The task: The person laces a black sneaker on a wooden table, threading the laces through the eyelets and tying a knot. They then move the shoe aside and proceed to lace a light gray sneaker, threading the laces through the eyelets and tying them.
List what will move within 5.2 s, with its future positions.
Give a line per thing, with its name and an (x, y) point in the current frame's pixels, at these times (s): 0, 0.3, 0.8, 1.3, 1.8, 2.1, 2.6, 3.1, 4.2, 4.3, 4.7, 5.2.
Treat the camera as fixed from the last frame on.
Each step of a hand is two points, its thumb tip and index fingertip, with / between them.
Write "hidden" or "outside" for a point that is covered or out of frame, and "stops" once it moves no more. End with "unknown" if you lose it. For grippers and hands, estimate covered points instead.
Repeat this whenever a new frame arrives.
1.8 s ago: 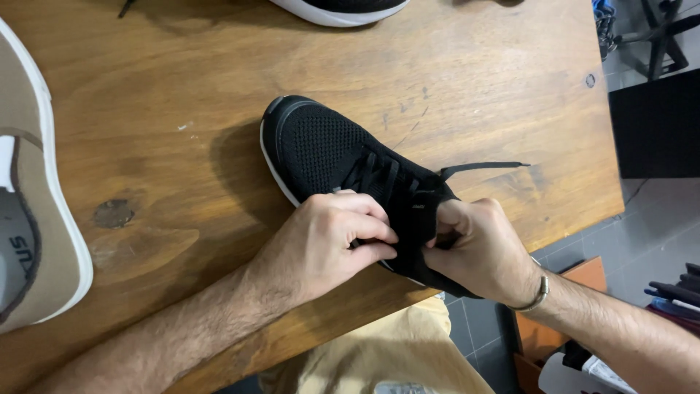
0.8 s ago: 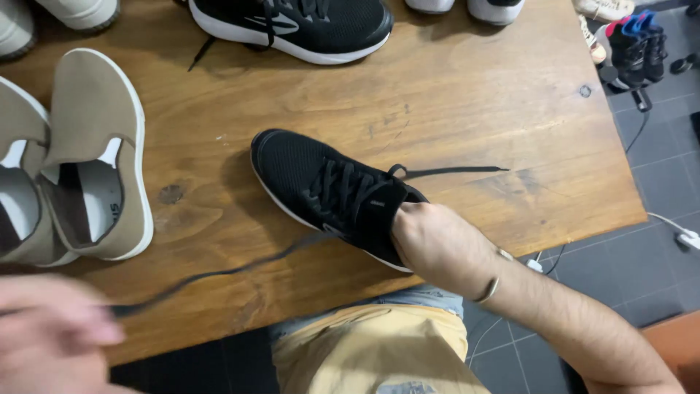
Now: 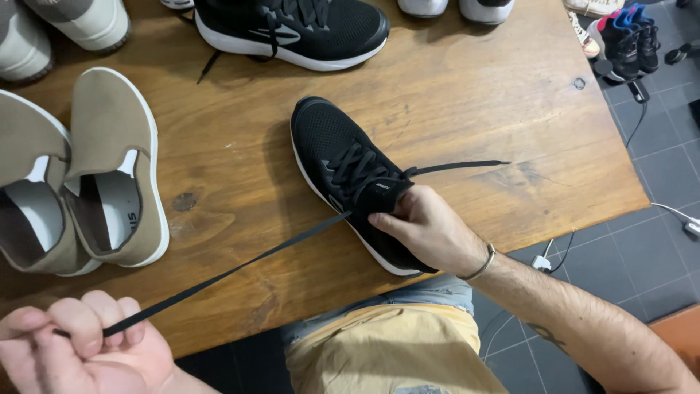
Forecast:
black sneaker: (355, 181) (356, 182) (359, 180) (382, 175) (405, 186) (407, 189) (407, 174) (395, 163) (342, 133) (343, 133) (351, 134) (351, 134)
black sneaker: (293, 30) (293, 30) (293, 30) (293, 30) (293, 30) (293, 30) (293, 30) (293, 30) (311, 32) (324, 50) (325, 56) (321, 67)
black shoelace: (262, 255) (305, 238) (355, 175) (357, 115) stops
left hand: (38, 333)/(43, 320) (173, 256)/(170, 241) (353, 206)/(350, 238) (362, 217)/(345, 183) (378, 216)/(371, 185) (391, 211)/(366, 168) (465, 258)/(427, 234) (398, 261)/(381, 249) (263, 72)/(269, 66) (287, 103)/(286, 92) (329, 135)/(303, 110) (283, 168)/(292, 125)
right hand: (370, 217)/(394, 231) (364, 220)/(359, 219) (396, 240)/(380, 223) (429, 195)/(416, 168) (451, 212)/(444, 176) (438, 227)/(445, 195) (492, 144)/(486, 127) (442, 74)/(435, 81) (417, 73)/(414, 84) (416, 69)/(412, 75) (422, 80)/(420, 64) (426, 85)/(424, 66)

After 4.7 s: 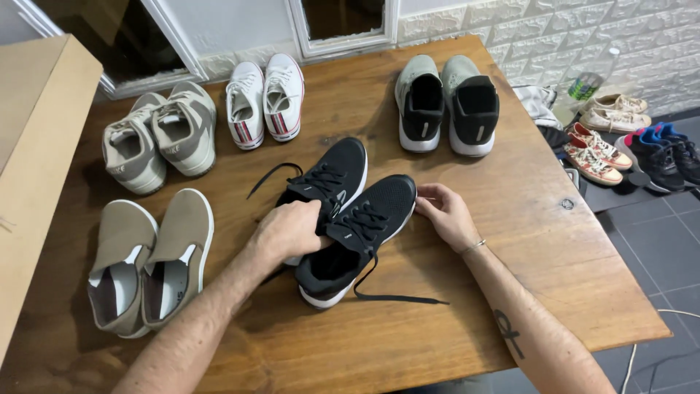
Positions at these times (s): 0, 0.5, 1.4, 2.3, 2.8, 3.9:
black sneaker: (359, 238) (359, 238) (359, 238) (352, 229) (302, 160) (323, 81)
black sneaker: (326, 188) (319, 197) (442, 279) (393, 277) (348, 187) (369, 90)
left hand: (330, 241)/(316, 220) (290, 265)/(305, 232) (423, 347)/(429, 355) (392, 280)/(356, 254) (326, 181)/(314, 176) (349, 88)/(338, 92)
right hand: (414, 200)/(415, 187) (419, 203)/(417, 189) (526, 166)/(475, 166) (438, 248)/(433, 262) (414, 223)/(407, 221) (408, 236)/(406, 233)

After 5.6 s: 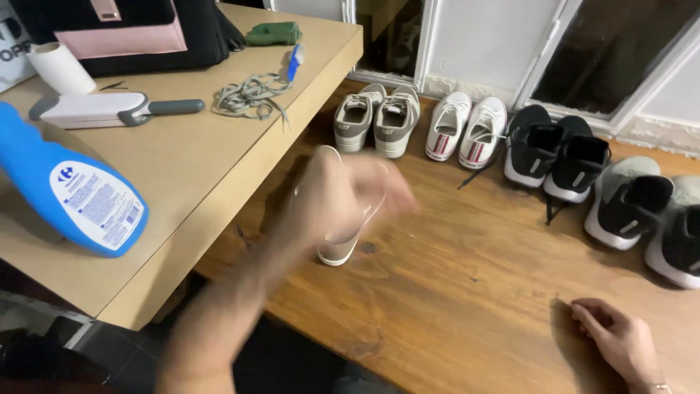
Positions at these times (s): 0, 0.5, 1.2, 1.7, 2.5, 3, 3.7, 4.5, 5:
gray shoelace: (252, 96) (257, 92) (216, 79) (353, 82) (511, 255) (568, 299) (501, 289) (544, 258) (533, 269)
left hand: (391, 202)/(401, 202) (259, 97)/(270, 92) outside (548, 36)/(545, 31) (608, 320)/(618, 286) (552, 282)/(534, 289) (484, 281)/(480, 283) (450, 224)/(444, 236) (430, 217)/(430, 207)
right hand: (576, 311)/(571, 309) (584, 308)/(579, 308) (579, 310)/(573, 307) (568, 309)/(566, 303) (681, 313)/(657, 318) (699, 313)/(669, 342) (493, 294)/(499, 271) (624, 271)/(610, 292) (588, 279)/(589, 279)

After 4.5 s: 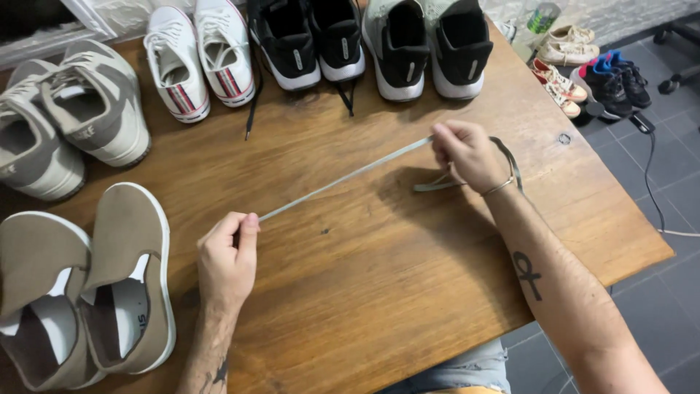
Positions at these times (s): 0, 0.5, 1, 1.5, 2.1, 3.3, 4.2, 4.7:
gray shoelace: (366, 167) (367, 184) (351, 229) (352, 222) (355, 173) (382, 159) (457, 150) (520, 134)
left hand: (248, 214)/(255, 230) (226, 216)/(215, 206) (358, 263)/(358, 243) (312, 232)/(313, 248) (251, 217)/(260, 230) (217, 209)/(220, 213) (342, 256)/(348, 244) (363, 161)/(357, 151)
right hand: (432, 128)/(434, 155) (412, 157)/(413, 157) (359, 263)/(356, 258) (375, 216)/(373, 209) (427, 142)/(426, 136) (509, 119)/(503, 116) (352, 259)/(336, 224) (393, 175)/(396, 177)

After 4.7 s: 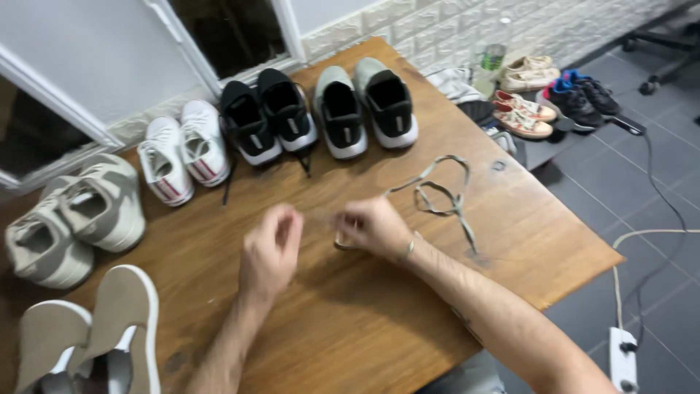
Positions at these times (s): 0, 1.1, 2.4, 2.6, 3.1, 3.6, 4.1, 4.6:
gray shoelace: (432, 175) (398, 194) (381, 167) (369, 173) (368, 174) (367, 174) (366, 175) (360, 176)
light gray sneaker with black heel: (340, 112) (318, 214) (254, 291) (244, 297) (267, 306) stops
left hand: (298, 220)/(293, 212) (298, 259)/(283, 256) (239, 326)/(203, 336) (230, 326)/(228, 341) (251, 332)/(268, 322) (250, 325)/(266, 299) (251, 320)/(267, 293) (260, 322)/(278, 294)
right hand: (335, 225)/(339, 227) (401, 155)/(392, 149) (313, 264)/(308, 261) (307, 285)/(305, 285) (307, 276)/(304, 273) (302, 286)/(303, 281) stops

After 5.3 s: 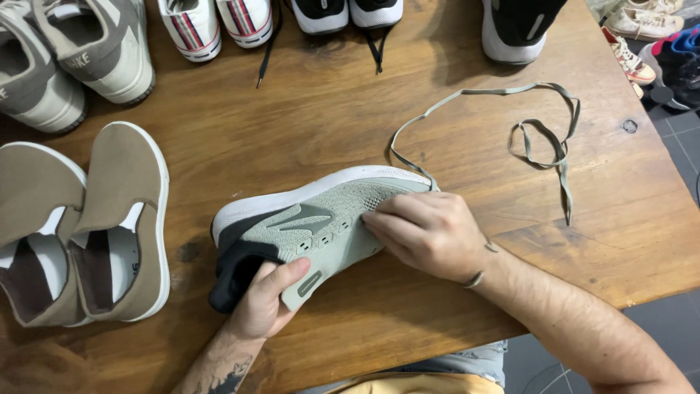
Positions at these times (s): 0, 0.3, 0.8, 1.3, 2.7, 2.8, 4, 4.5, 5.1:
gray shoelace: (516, 91) (516, 89) (515, 90) (519, 89) (554, 90) (555, 87) (527, 87) (510, 95) hidden
light gray sneaker with black heel: (313, 230) (313, 227) (313, 230) (313, 228) (315, 204) (314, 199) (309, 214) (320, 207) (333, 180)
left hand: (305, 260)/(324, 231) (307, 259)/(328, 231) (315, 263)/(333, 227) (315, 266)/(332, 226) (281, 254)/(314, 206) (271, 246)/(303, 198) (308, 214)/(325, 208) (234, 215)/(247, 216) unknown
right hand: (367, 225)/(367, 217) (373, 223)/(375, 219) (369, 224)/(368, 219) (367, 224)/(366, 217) (376, 195)/(371, 179) (377, 191)/(371, 171) (387, 252)/(369, 163) (387, 231)/(378, 137) (411, 214)/(409, 120)

